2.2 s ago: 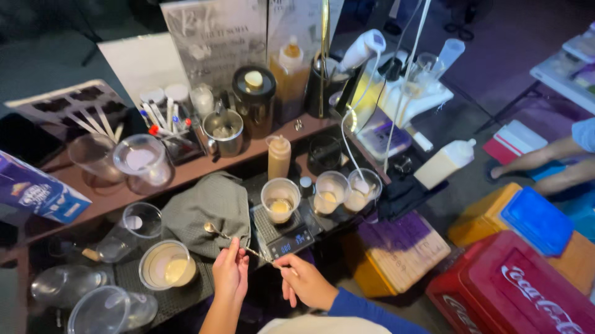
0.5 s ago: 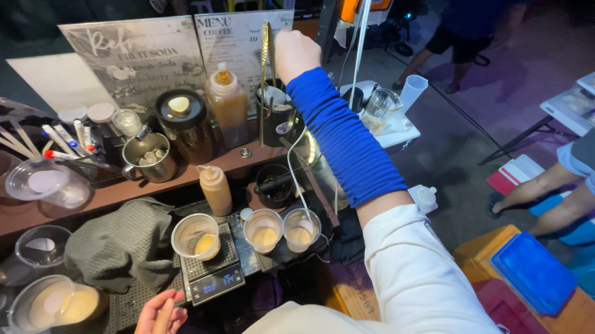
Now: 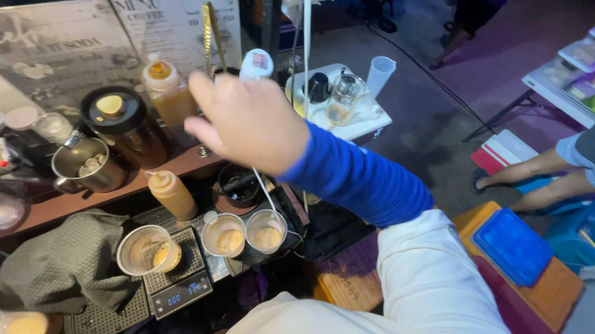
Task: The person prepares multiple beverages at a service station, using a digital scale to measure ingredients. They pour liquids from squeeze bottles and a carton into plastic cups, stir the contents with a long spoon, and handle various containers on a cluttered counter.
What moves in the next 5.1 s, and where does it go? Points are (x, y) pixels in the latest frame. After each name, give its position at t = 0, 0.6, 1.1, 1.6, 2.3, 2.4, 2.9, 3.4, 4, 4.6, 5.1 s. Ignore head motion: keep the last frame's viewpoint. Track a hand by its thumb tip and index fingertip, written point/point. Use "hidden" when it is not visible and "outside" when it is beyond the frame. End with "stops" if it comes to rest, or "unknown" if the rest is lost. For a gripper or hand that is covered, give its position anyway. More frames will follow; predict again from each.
clear plastic cup with yellowish mixture: (151, 251) (151, 251) (151, 251) (151, 251) (73, 331) outside outside outside outside outside outside
clear plastic cup with cream-coloured base: (225, 236) (225, 236) (225, 236) (225, 236) (162, 248) (148, 254) (121, 264) (107, 268) (118, 266) (117, 279) (117, 279)
squeeze bottle of beige sauce: (172, 195) (172, 195) (172, 195) (172, 195) (172, 195) (172, 195) (172, 195) (172, 195) (172, 195) (172, 195) (141, 191)
right hand: (192, 127)/(209, 99) outside outside (178, 288)/(177, 261) (157, 270)/(124, 239) (145, 274)/(109, 245) (118, 284)/(89, 241) (141, 261)/(128, 225) (120, 269)/(118, 227) (130, 227)/(142, 197) (128, 190)/(140, 168)

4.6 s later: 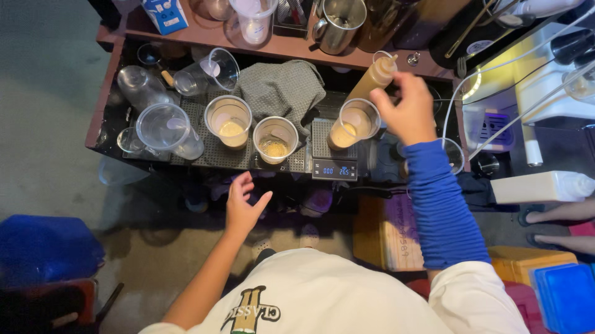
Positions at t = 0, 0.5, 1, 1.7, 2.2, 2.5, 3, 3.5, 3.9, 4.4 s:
squeeze bottle of beige sauce: (374, 79) (375, 70) (334, 65) (330, 73) (341, 47) (379, 58) (387, 55) (383, 57) (379, 62) (388, 87)
left hand: (270, 194)/(249, 174) (285, 206)/(280, 196) (294, 44)/(331, 45) (303, 51)/(325, 51) (359, 51)/(322, 20) (401, 72)/(372, 17) (409, 70)/(382, 16) (405, 66)/(377, 22) (405, 64)/(374, 31) (432, 82)/(387, 40)
right hand: (372, 96)/(392, 76) (372, 62)/(395, 49) (358, 89)/(391, 55) (384, 81)/(387, 97) (384, 123)/(390, 124) (394, 131)/(399, 133) (398, 129)/(403, 131) (397, 130)/(402, 132) (395, 129)/(402, 131) (419, 136)/(426, 137)

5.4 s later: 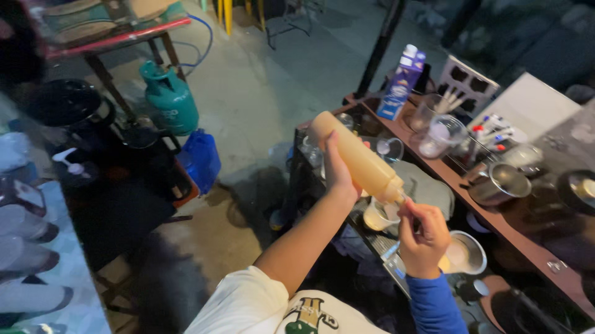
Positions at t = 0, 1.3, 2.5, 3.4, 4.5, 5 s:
squeeze bottle of beige sauce: (357, 158) (257, 205) (272, 241) (257, 192) (269, 194) (451, 208)
left hand: (331, 133)/(350, 135) (267, 206)/(253, 178) (276, 210)/(265, 201) (221, 154)/(236, 139) (275, 206)/(271, 190) (229, 184)/(254, 186)
right hand: (404, 208)/(406, 202) (270, 197)/(251, 198) (282, 233)/(271, 226) (279, 195)/(261, 195) (290, 214)/(278, 214) (333, 197)/(353, 177)

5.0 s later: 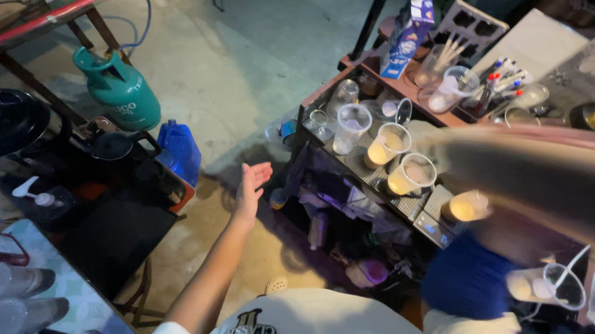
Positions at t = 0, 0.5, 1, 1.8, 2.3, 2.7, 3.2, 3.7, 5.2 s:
squeeze bottle of beige sauce: (511, 172) (361, 171) (440, 145) (477, 145) (486, 142) (491, 143) (493, 147) (512, 154) (539, 155)
left hand: (247, 169)/(270, 166) (319, 216)/(313, 179) (451, 167)/(451, 166) (489, 162)/(479, 159) (500, 156)/(491, 156) (508, 163)/(493, 156) (508, 172)/(493, 162) (527, 183)/(511, 167) (562, 183)/(552, 159)
right hand: (373, 173)/(393, 148) (333, 186)/(349, 168) (474, 217)/(473, 210) (495, 216)/(499, 217) (445, 267)/(444, 257) (454, 258)/(457, 247) (505, 226)/(504, 227) (513, 231)/(514, 233) (528, 234)/(533, 234)

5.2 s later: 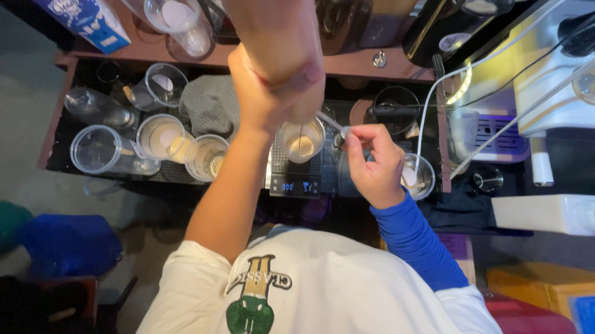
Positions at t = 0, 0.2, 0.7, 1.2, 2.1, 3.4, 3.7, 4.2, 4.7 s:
squeeze bottle of beige sauce: (281, 48) (280, 51) (270, 49) (289, 48) (274, 48) (270, 62) (267, 60) stops
left hand: (314, 77)/(292, 45) (311, 82)/(290, 49) (308, 76)/(287, 41) (315, 64)/(292, 36) (292, 72)/(275, 44) (296, 67)/(279, 54) (297, 66)/(280, 53) (293, 64)/(277, 50) (292, 61)/(277, 45)
right hand: (349, 137)/(353, 134) (348, 139)/(352, 135) (346, 139)/(350, 137) (348, 136)/(353, 133) (343, 134)/(346, 131) (330, 141)/(336, 137) stops

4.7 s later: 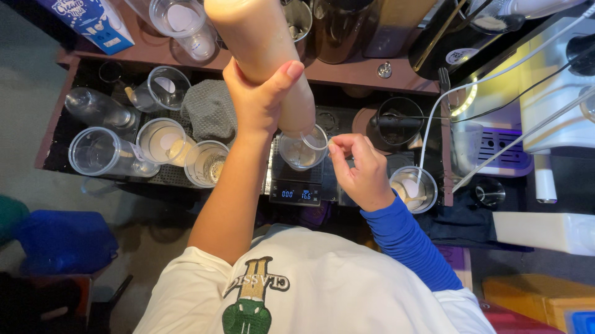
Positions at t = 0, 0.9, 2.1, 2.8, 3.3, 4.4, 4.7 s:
squeeze bottle of beige sauce: (266, 61) (267, 61) (245, 87) (247, 87) (244, 90) (560, 267) (491, 210)
left hand: (294, 66)/(279, 49) (296, 63)/(279, 43) (233, 71)/(251, 68) (228, 71)/(255, 68) (218, 81)/(267, 71) (437, 267)/(439, 260) (456, 262)/(449, 256)
right hand: (332, 146)/(336, 142) (331, 145)/(335, 141) (326, 148)/(327, 143) (322, 148)/(323, 144) (328, 169)/(333, 168) (511, 302)/(539, 305) (473, 236)/(494, 235)

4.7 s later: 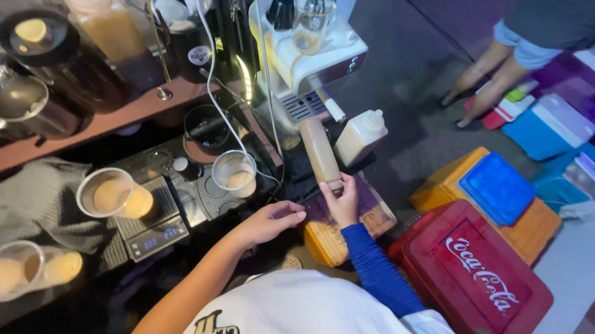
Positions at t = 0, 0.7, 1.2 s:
squeeze bottle of beige sauce: (321, 155) (304, 166) (303, 171)
left hand: (300, 213)/(304, 211) (318, 208)/(312, 204) (300, 227)/(295, 225)
right hand: (322, 183)/(337, 172) (313, 196)/(327, 171) (311, 202)/(323, 178)

